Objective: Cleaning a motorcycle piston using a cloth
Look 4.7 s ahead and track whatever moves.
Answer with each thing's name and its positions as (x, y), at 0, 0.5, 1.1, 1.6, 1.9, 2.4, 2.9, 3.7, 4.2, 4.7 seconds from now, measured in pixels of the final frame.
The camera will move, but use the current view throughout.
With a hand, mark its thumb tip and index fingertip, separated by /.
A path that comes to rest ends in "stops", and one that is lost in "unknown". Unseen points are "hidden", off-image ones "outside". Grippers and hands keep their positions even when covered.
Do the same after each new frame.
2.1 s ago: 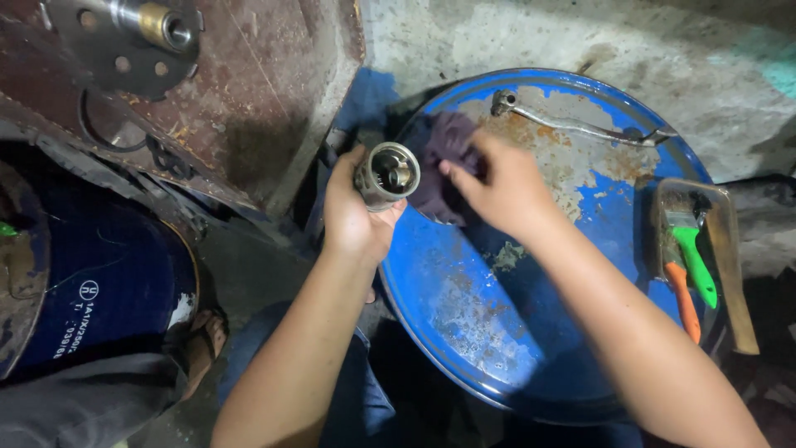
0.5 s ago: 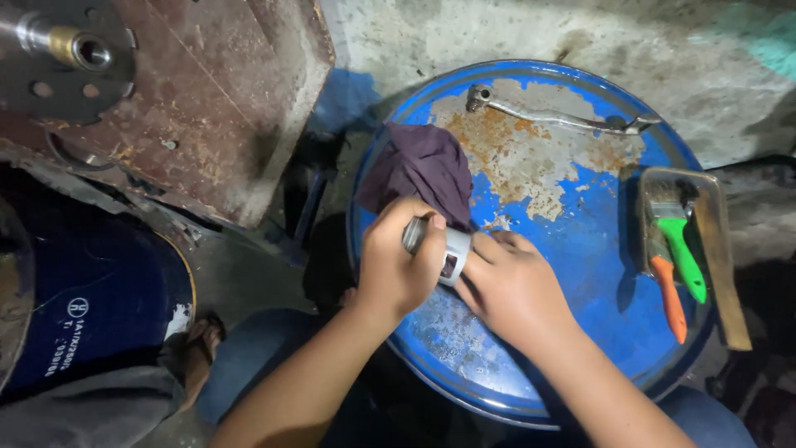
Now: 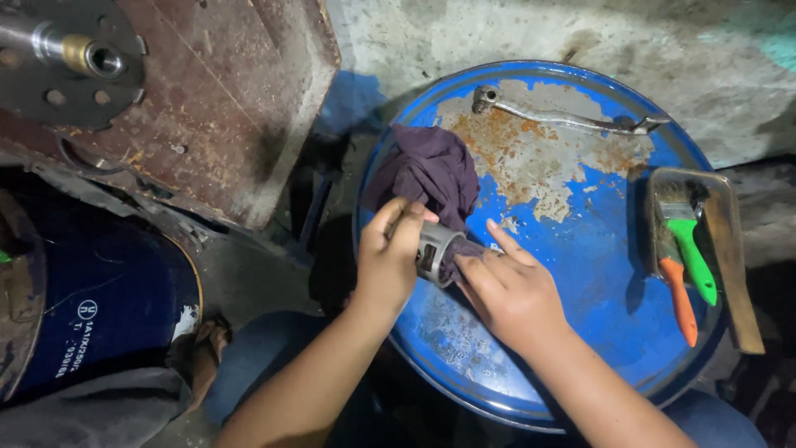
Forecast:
silver metal piston: (434, 250) (422, 245) (432, 239) (427, 241) (437, 239) (451, 222) (457, 206) (452, 209) (364, 155) (339, 149)
purple cloth: (428, 182) (423, 181) (423, 180) (420, 178) (422, 183) (430, 193) (447, 192) (431, 180) (445, 184) hidden
left hand: (421, 211)/(437, 222) (416, 205)/(429, 215) (416, 202)/(430, 208) (417, 204)/(431, 212) (426, 200)/(438, 212) (441, 213)/(443, 193) (446, 204)/(440, 189) (441, 200)/(437, 201) (341, 158)/(349, 156) (313, 155)/(333, 145)
right hand: (457, 268)/(456, 260) (443, 281)/(440, 266) (439, 278)/(448, 264) (434, 285)/(432, 270) (444, 278)/(459, 267) (466, 242)/(465, 232) (531, 211)/(525, 212) (489, 240)/(475, 224) (500, 166)/(497, 143) unknown

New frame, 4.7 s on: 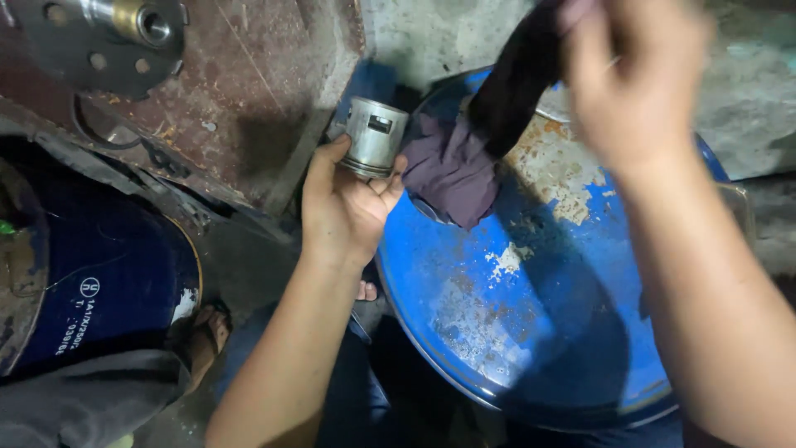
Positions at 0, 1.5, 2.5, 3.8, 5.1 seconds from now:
silver metal piston: (372, 138) (458, 220) (486, 213) (477, 207) (467, 204)
purple cloth: hidden (470, 169) (465, 161) (492, 162) (473, 158)
left hand: (347, 143)/(364, 134) (464, 206)/(459, 191) (481, 196)/(482, 189) (451, 177)/(491, 219) (437, 180)/(476, 205)

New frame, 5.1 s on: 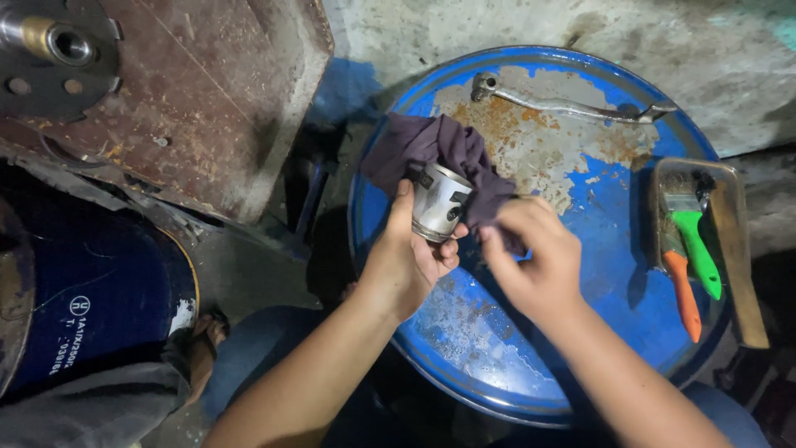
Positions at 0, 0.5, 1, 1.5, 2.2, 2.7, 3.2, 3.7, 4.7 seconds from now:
silver metal piston: (439, 203) (437, 197) (436, 197) (435, 197) (452, 202) (442, 199) (457, 203) (453, 197) (447, 203)
left hand: (406, 180)/(451, 203) (409, 182)/(422, 200) (406, 176)/(434, 200) (403, 175)/(447, 198) (441, 202)/(439, 204) (415, 187)/(428, 200) (454, 214)/(440, 204) (436, 194)/(438, 197) (413, 183)/(463, 200)
right hand: (482, 229)/(492, 217) (470, 237)/(465, 230) (475, 228)/(471, 224) (492, 214)/(502, 203) (481, 214)/(495, 193) (474, 221)/(469, 209) (488, 222)/(495, 216) (483, 219)/(490, 204) (473, 227)/(476, 214)

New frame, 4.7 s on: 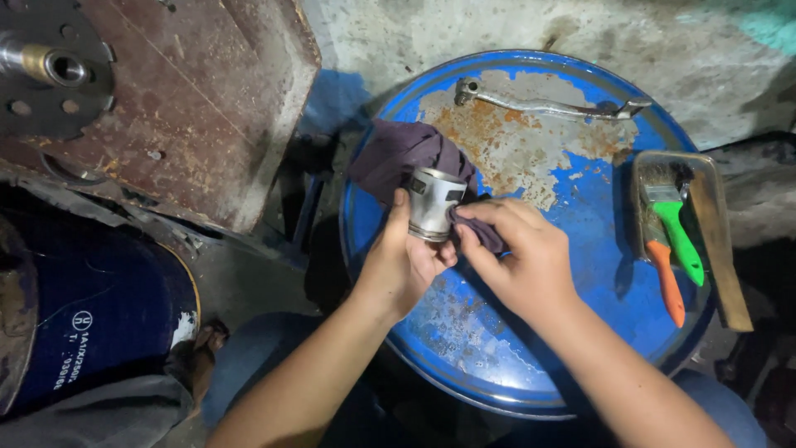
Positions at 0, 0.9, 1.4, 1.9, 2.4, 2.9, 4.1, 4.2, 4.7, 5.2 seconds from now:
silver metal piston: (434, 205) (446, 211) (443, 207) (417, 191) (430, 202) (433, 200) (439, 210) (441, 209) (445, 205) (433, 201)
purple cloth: (423, 163) (422, 166) (420, 168) (435, 174) (421, 164) (414, 160) (418, 166) (417, 164) stops
left hand: (400, 188)/(450, 203) (422, 198)/(431, 206) (438, 217)/(427, 203) (380, 180)/(414, 193) (397, 185)/(438, 204) (407, 185)/(418, 198) (406, 192)/(445, 208) (411, 196)/(432, 207) (433, 209)/(430, 201) (406, 189)/(420, 204)
right hand: (458, 227)/(460, 215) (467, 238)/(469, 226) (462, 220)/(450, 221) (481, 205)/(478, 205) (465, 222)/(467, 207) (443, 239)/(439, 232) (461, 233)/(468, 222) (464, 230)/(471, 222) (473, 206)/(464, 214) (462, 222)/(465, 213)

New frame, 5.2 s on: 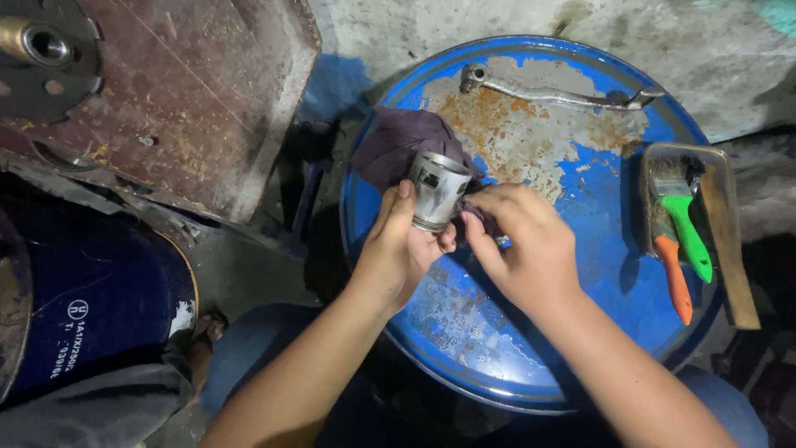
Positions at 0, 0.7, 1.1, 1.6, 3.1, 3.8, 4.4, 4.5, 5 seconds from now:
silver metal piston: (437, 192) (445, 191) (442, 191) (441, 191) (421, 181) (438, 191) (445, 194) (448, 197) (441, 192)
purple cloth: (415, 149) (420, 156) (420, 148) (418, 147) (431, 145) (444, 160) (417, 149) stops
left hand: (409, 179)/(423, 194) (432, 196)/(429, 185) (411, 188)/(422, 196) (408, 186)/(421, 196) (387, 169)/(431, 181) (450, 214)/(421, 168) (459, 224)/(431, 174) (459, 220)/(435, 178) (458, 215)/(426, 167)
right hand: (467, 213)/(470, 205) (474, 212)/(485, 189) (468, 214)/(474, 201) (470, 215)/(473, 205) (472, 219)/(477, 210) (524, 179)/(530, 168) (472, 220)/(475, 209) (473, 216)/(477, 207) (473, 207)/(484, 182)

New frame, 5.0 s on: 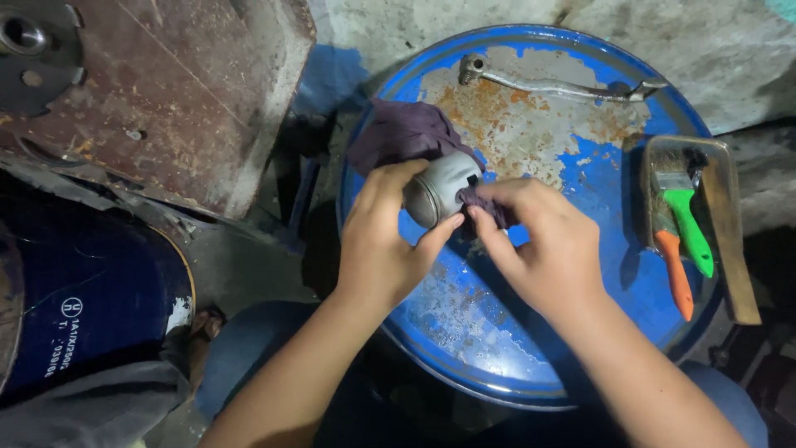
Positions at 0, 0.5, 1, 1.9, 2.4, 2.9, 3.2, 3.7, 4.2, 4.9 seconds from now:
silver metal piston: (442, 189) (451, 197) (449, 190) (456, 193) (455, 195) (426, 180) (428, 185) (425, 197) (436, 204) (431, 199)
purple cloth: (417, 144) (416, 146) (421, 148) (420, 146) (421, 148) (443, 160) (439, 155) (426, 151) (417, 148) (417, 145)
left hand: (459, 213)/(426, 163) (460, 216)/(447, 177) (454, 208)/(438, 172) (447, 207)/(465, 185) (447, 207)/(462, 186) (444, 206)/(411, 160) (450, 216)/(411, 159) (444, 222)/(408, 154) (448, 227)/(421, 163) (435, 220)/(410, 157)
right hand: (474, 205)/(485, 180) (476, 215)/(479, 206) (474, 211)/(480, 192) (483, 211)/(482, 207) (483, 213)/(491, 203) (508, 189)/(513, 172) (506, 189)/(512, 175) (474, 215)/(485, 201) (459, 224)/(462, 221) (458, 224)/(457, 214)

